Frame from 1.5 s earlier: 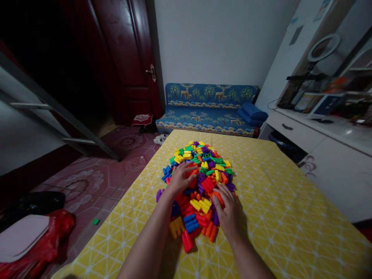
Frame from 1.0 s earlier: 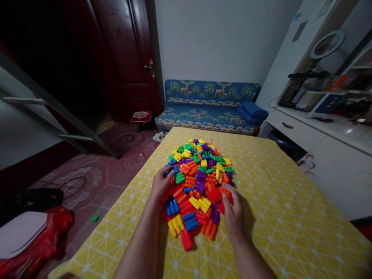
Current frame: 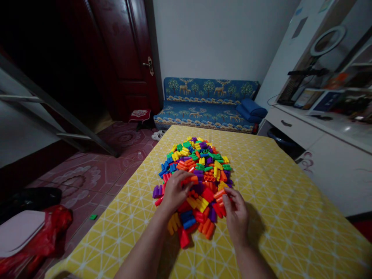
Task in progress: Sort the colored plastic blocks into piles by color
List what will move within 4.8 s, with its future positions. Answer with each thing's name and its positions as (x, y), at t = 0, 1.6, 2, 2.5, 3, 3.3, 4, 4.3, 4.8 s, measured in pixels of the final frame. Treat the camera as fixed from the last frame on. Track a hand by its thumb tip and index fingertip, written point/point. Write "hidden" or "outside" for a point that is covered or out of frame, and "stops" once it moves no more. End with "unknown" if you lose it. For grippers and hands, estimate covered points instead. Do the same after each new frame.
orange plastic block: (220, 195) (263, 158) (263, 158) (263, 152) stops
orange plastic block: (190, 181) hidden (261, 163) (256, 155) stops
orange plastic block: hidden hidden hidden hidden hidden hidden (199, 179) (201, 182) (259, 178)
left hand: (193, 182)/(196, 177) (209, 195)/(214, 196) (209, 195)/(214, 196) (209, 195)/(213, 195) (208, 196)/(213, 195) (185, 178)/(190, 177) (192, 188)/(195, 173) (193, 185)/(196, 177) (192, 183)/(194, 174)

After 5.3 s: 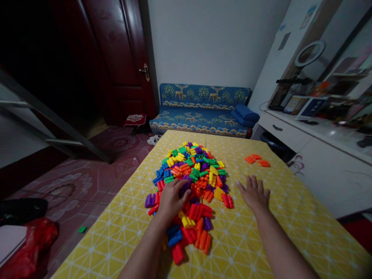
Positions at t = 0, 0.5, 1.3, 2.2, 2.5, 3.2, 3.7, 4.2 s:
orange plastic block: hidden (183, 170) (184, 175) (207, 194) (248, 184) (248, 157) stops
orange plastic block: hidden hidden hidden hidden hidden (201, 187) (203, 191) (253, 193)
left hand: (188, 190)/(189, 181) (179, 179)/(182, 168) (186, 178)/(189, 172) (203, 194)/(204, 189) (199, 191)/(200, 186) stops
right hand: (239, 181)/(249, 176) (227, 187)/(229, 184) (227, 187)/(226, 183) (216, 195)/(212, 188) (248, 185)/(245, 180) (243, 186)/(249, 182) (207, 196)/(208, 184) (255, 188)/(257, 187)

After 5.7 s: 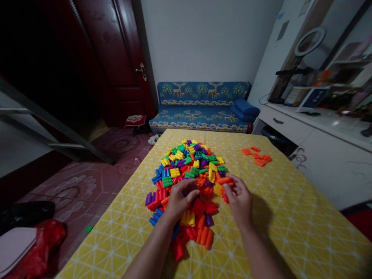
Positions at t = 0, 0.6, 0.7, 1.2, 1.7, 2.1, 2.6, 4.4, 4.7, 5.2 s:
orange plastic block: (224, 181) (252, 180) (258, 163) stops
red plastic block: (210, 208) (210, 208) (210, 208) (210, 208) (210, 208) (195, 197) (196, 184) hidden hidden hidden
red plastic block: hidden hidden hidden (198, 207) (198, 207) (187, 190) (181, 180) hidden hidden hidden
right hand: (227, 184)/(227, 177) (246, 183)/(246, 188) (239, 182)/(245, 177) (239, 182)/(239, 177) (206, 212)/(205, 194) (189, 198)/(190, 185) (194, 189)/(197, 174) unknown

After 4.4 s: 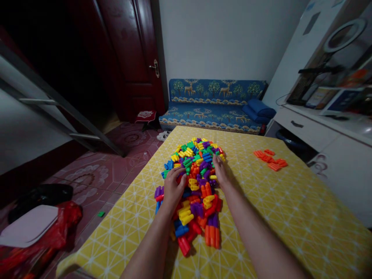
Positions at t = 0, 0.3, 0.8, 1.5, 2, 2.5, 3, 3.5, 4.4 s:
orange plastic block: (206, 190) (206, 190) (205, 191) (220, 184) (238, 188) (261, 160) stops
orange plastic block: hidden hidden hidden (190, 182) (191, 181) (191, 178) (207, 190) (244, 191) (275, 171)
yellow plastic block: hidden hidden hidden (200, 186) (200, 186) (200, 186) hidden hidden (193, 179)
left hand: (185, 174)/(187, 171) (185, 173)/(187, 171) (186, 182)/(194, 175) (188, 184)/(194, 179) (190, 182)/(193, 178) (189, 180)/(192, 176) (206, 191)/(202, 196) (199, 184)/(200, 189) (193, 180)/(196, 176)

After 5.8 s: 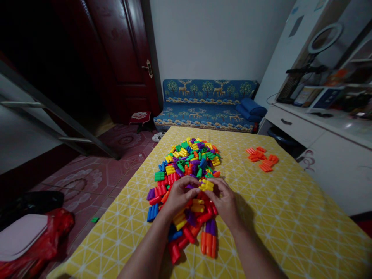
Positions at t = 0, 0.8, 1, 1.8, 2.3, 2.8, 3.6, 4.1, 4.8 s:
yellow plastic block: (207, 185) (230, 150) stops
left hand: (200, 189)/(199, 187) (196, 184)/(197, 185) (195, 184)/(196, 185) (197, 185)/(199, 187) (197, 186)/(199, 189) (197, 186)/(198, 189) outside/(184, 226) (178, 186)/(180, 172) (170, 184)/(174, 180)
right hand: (210, 187)/(211, 180) (229, 186)/(236, 175) (229, 186)/(236, 175) (224, 159)/(232, 153) (245, 155)/(244, 150) (247, 156)/(251, 152) (209, 268)/(211, 225) (191, 200)/(197, 180) (189, 215)/(181, 201)

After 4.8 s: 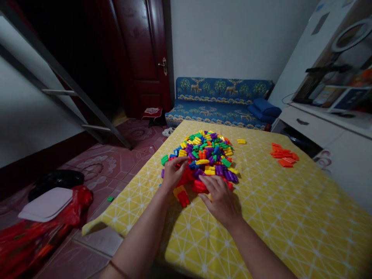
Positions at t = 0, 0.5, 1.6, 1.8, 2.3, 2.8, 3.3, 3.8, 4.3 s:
red plastic block: (201, 186) (228, 179) (221, 178) (225, 179) hidden hidden hidden hidden hidden
red plastic block: hidden hidden (206, 179) (198, 173) hidden hidden hidden hidden hidden
yellow plastic block: hidden (203, 162) (203, 162) (203, 162) (203, 162) (202, 164) (203, 167) (195, 165) (207, 171)
yellow plastic block: hidden hidden hidden (210, 172) (210, 172) (209, 165) (211, 165) (234, 173) (215, 179)
left hand: (188, 162)/(190, 160) (201, 176)/(203, 173) (203, 175)/(204, 174) (195, 167)/(197, 167) (200, 174)/(201, 162) (194, 174)/(203, 166) (202, 169)/(206, 166) (196, 167)/(195, 169) (205, 174)/(201, 178)
right hand: (203, 191)/(198, 177) (227, 180)/(223, 176) (218, 179)/(217, 174) (221, 180)/(220, 173) (213, 181)/(211, 165) (212, 184)/(205, 168) (214, 177)/(213, 162) (228, 172)/(226, 169) (213, 180)/(213, 166)

